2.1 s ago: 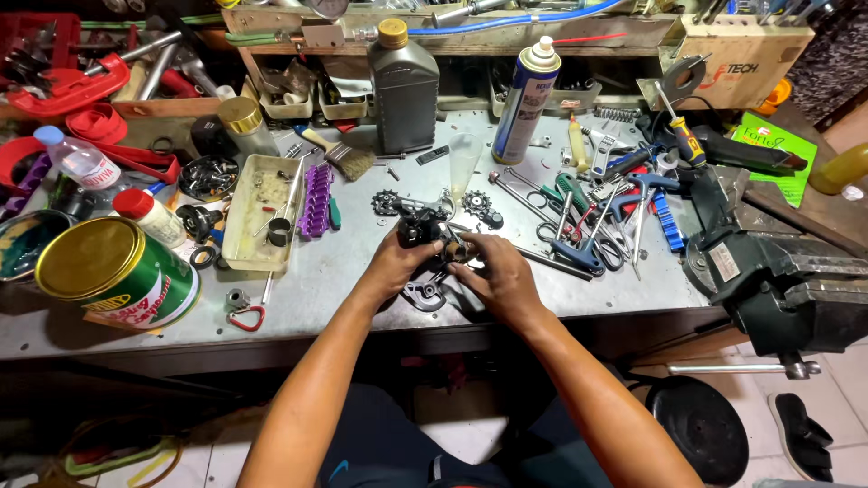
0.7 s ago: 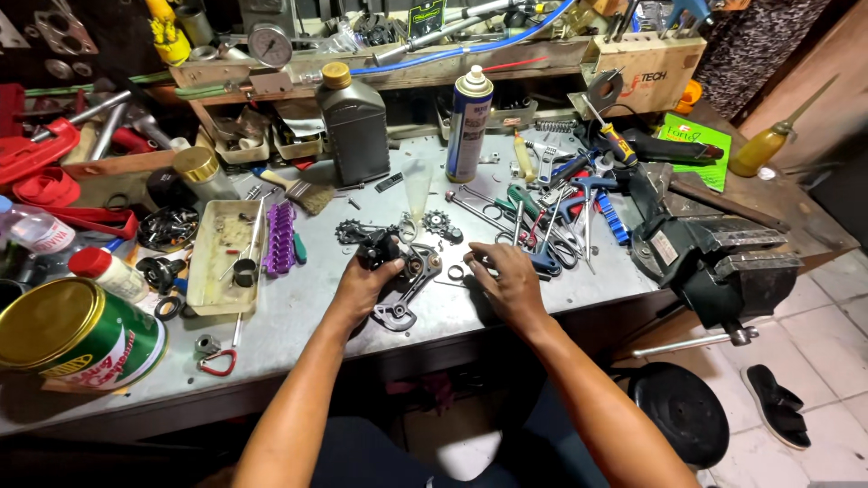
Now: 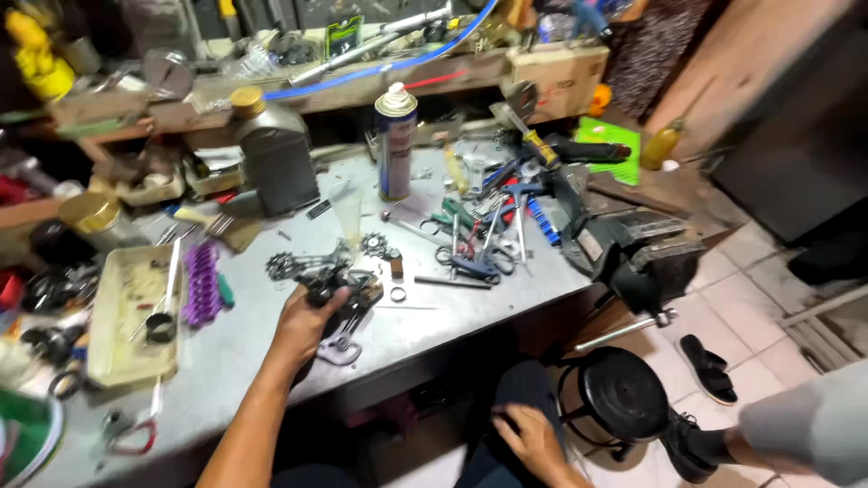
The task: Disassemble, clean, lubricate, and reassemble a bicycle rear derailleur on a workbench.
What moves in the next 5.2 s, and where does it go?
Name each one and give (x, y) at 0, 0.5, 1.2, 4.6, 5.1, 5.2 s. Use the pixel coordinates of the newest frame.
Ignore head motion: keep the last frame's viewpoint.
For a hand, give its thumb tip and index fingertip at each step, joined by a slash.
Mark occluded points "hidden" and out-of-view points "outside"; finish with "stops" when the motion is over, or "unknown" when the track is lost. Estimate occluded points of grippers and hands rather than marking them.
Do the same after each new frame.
black rear derailleur body: (343, 302) (325, 293) (348, 307) stops
cream rectangular plastic tray: (136, 313) (136, 313) (136, 313) (122, 300) (218, 409) (227, 390)
left hand: (344, 288)/(337, 288) (323, 273)/(280, 265) (326, 293)/(306, 288) (164, 353)/(148, 354) outside (249, 471)/(235, 478)
right hand: (496, 423)/(495, 413) (515, 409)/(514, 400) (515, 428)/(516, 409) unknown

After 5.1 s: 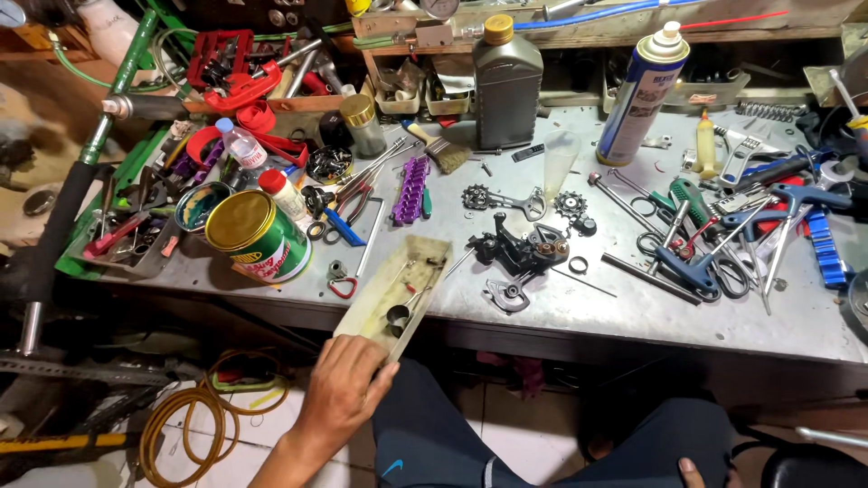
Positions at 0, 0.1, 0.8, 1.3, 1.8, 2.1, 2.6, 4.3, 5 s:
black rear derailleur body: (518, 256) (518, 256) (518, 256) (541, 256) (546, 257) (560, 263) (557, 276) (546, 251) (535, 253)
rusty coil spring: (589, 237) (589, 237) (589, 237) (589, 237) (589, 237) (589, 237) (589, 237) (589, 237) (777, 264)
cream rectangular plastic tray: (397, 294) (407, 283) (422, 226) stops
left hand: (393, 362)/(381, 361) (403, 351)/(393, 351) (438, 284)/(427, 272) (540, 272)/(537, 240) (537, 257)/(540, 235) (549, 250)/(555, 245) (556, 285)/(561, 271) (542, 270)/(535, 238) (536, 275)/(526, 242)

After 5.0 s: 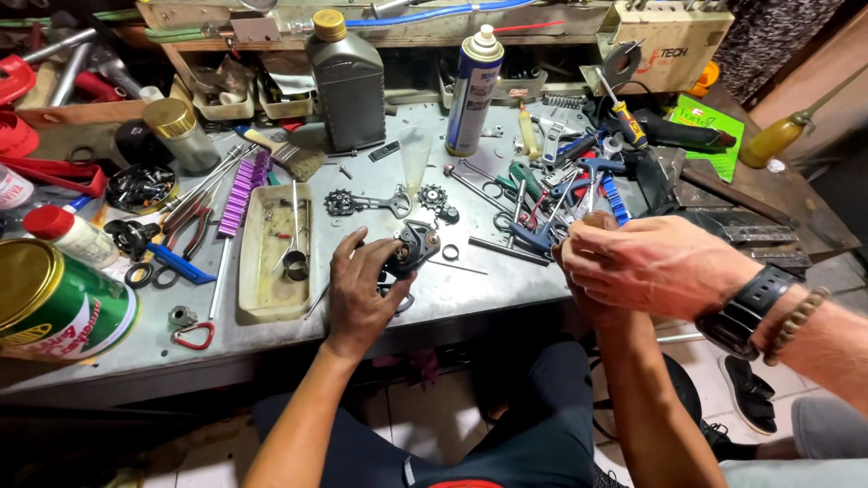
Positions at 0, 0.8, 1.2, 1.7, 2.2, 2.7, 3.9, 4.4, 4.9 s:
black rear derailleur body: (410, 252) (385, 243) (415, 250) (452, 273) (434, 260) (429, 254) (330, 286) stops
rusty coil spring: (591, 225) hidden hidden (463, 231) (463, 231) (463, 231) (320, 236) (240, 238) (253, 237)
blue aerosol can with red straw: (473, 94) (473, 94) (473, 94) (473, 94) (473, 94) (473, 94) (473, 94) (516, 74) (496, 210)
left hand: (414, 273)/(398, 243) (421, 278)/(420, 253) (410, 276)/(413, 251) (420, 315)/(421, 291) (394, 277)/(380, 266) (395, 272)/(381, 256) (317, 236)/(324, 213) (251, 232)/(247, 214) (270, 235)/(265, 218)
right hand: (604, 222)/(599, 224) (466, 237)/(461, 230) (464, 252)/(460, 227) (438, 316)/(430, 297) (483, 355)/(471, 341) (526, 380)/(525, 366) (462, 73)/(505, 31) (518, 41)/(553, 11) (516, 174)/(528, 110)

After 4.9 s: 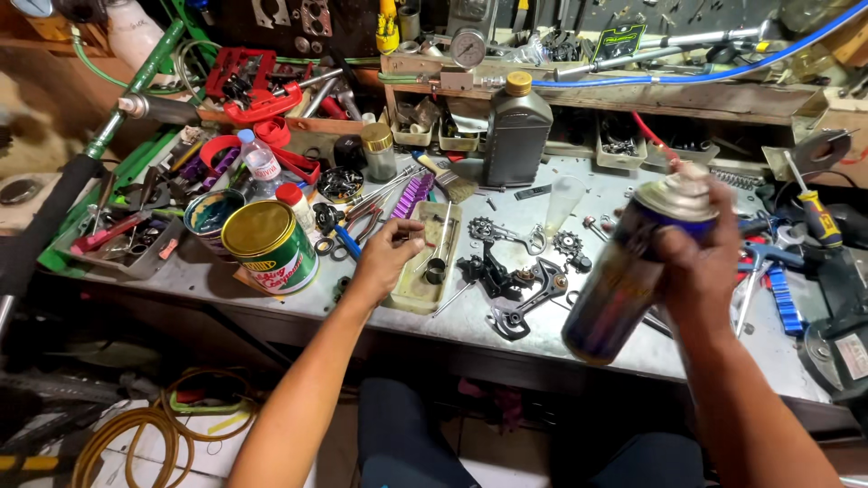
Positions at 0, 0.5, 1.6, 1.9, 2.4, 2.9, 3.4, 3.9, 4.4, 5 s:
rusty coil spring: (410, 240) (425, 243) (427, 244) (426, 244) (426, 245) (423, 240) (424, 241) (424, 240) (423, 242) (524, 49)
blue aerosol can with red straw: (635, 267) (545, 344) (532, 345) (530, 348) (527, 345) (523, 342) (527, 343) (524, 344) (520, 342) (531, 352)
left hand: (421, 242)/(421, 227) (435, 245)/(438, 230) (429, 247)/(439, 232) (428, 246)/(437, 230) (429, 246)/(439, 231) (425, 226)/(430, 222) (429, 233)/(437, 223) (435, 247)/(433, 230) (434, 249)/(433, 227) (501, 13)/(500, 32)
right hand: (670, 235)/(694, 180) (511, 303)/(516, 244) (487, 310)/(501, 258) (484, 311)/(498, 260) (485, 307)/(499, 256) (483, 307)/(500, 256) (482, 311)/(496, 263) (482, 311)/(496, 263) (478, 310)/(494, 262) (501, 314)/(519, 270)

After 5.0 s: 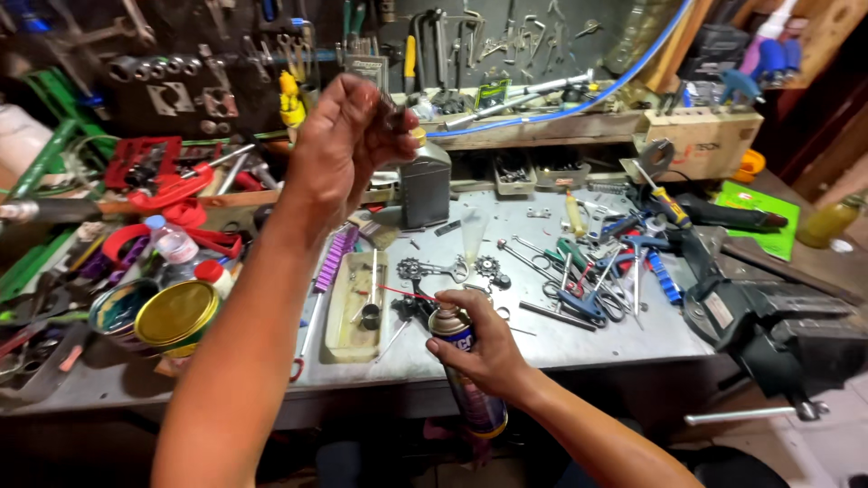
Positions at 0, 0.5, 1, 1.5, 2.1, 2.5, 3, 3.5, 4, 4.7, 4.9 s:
black rear derailleur body: (415, 310) (415, 310) (415, 310) (415, 310) (415, 310) (415, 310) (415, 310) (415, 310) (415, 310) (440, 324) (443, 317)
rusty coil spring: (391, 117) (531, 120) (354, 293) (350, 297) (349, 294) (354, 298) (345, 295) (349, 290) (360, 284) (400, 305) (386, 306)
blue aerosol can with red straw: (469, 371) (494, 381) (475, 380) (457, 372) (456, 375) (451, 373) (557, 272) (526, 184) stops
left hand: (367, 92)/(372, 104) (532, 116)/(528, 118) (363, 282)/(360, 280) (360, 298)/(357, 294) (359, 297)/(357, 292) (363, 302)/(359, 294) (352, 299)/(351, 294) (354, 298)/(354, 298) (364, 294)/(351, 269) (408, 315)/(414, 292) (390, 316)/(393, 292)
right hand: (433, 342)/(441, 298) (462, 349)/(471, 306) (439, 353)/(449, 303) (411, 347)/(418, 298) (417, 347)/(425, 299) (414, 349)/(423, 298) (543, 242)/(582, 191) (509, 160)/(532, 125) (512, 162)/(536, 126) (467, 309)/(454, 309) (498, 306)/(486, 307)

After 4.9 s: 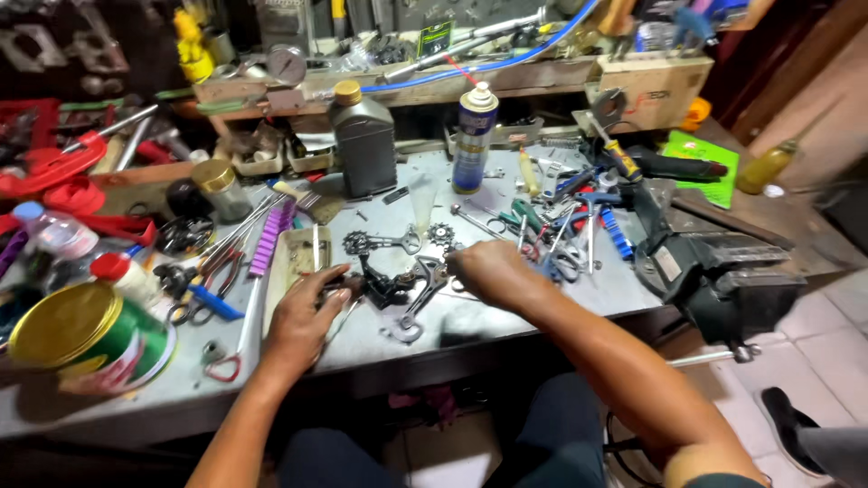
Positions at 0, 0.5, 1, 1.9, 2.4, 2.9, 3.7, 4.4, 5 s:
rusty coil spring: (339, 283) (324, 279) (311, 275) (313, 282) (313, 291) (316, 292) (319, 287) (314, 291) (290, 286)
left hand: (345, 293)/(345, 267) (359, 257)/(357, 243) (310, 272)/(312, 264) (314, 290)/(306, 280) (319, 295)/(311, 275) (312, 295)/(314, 288) (322, 301)/(325, 295) (304, 296)/(309, 293) (301, 290)/(294, 273)
right hand: (459, 273)/(447, 274) (426, 281)/(425, 276) (387, 293)/(386, 282) (313, 294)/(307, 276) (326, 282)/(325, 287) (325, 288)/(326, 277) (321, 266)/(306, 276) (319, 296)/(319, 275) (473, 174)/(475, 172)

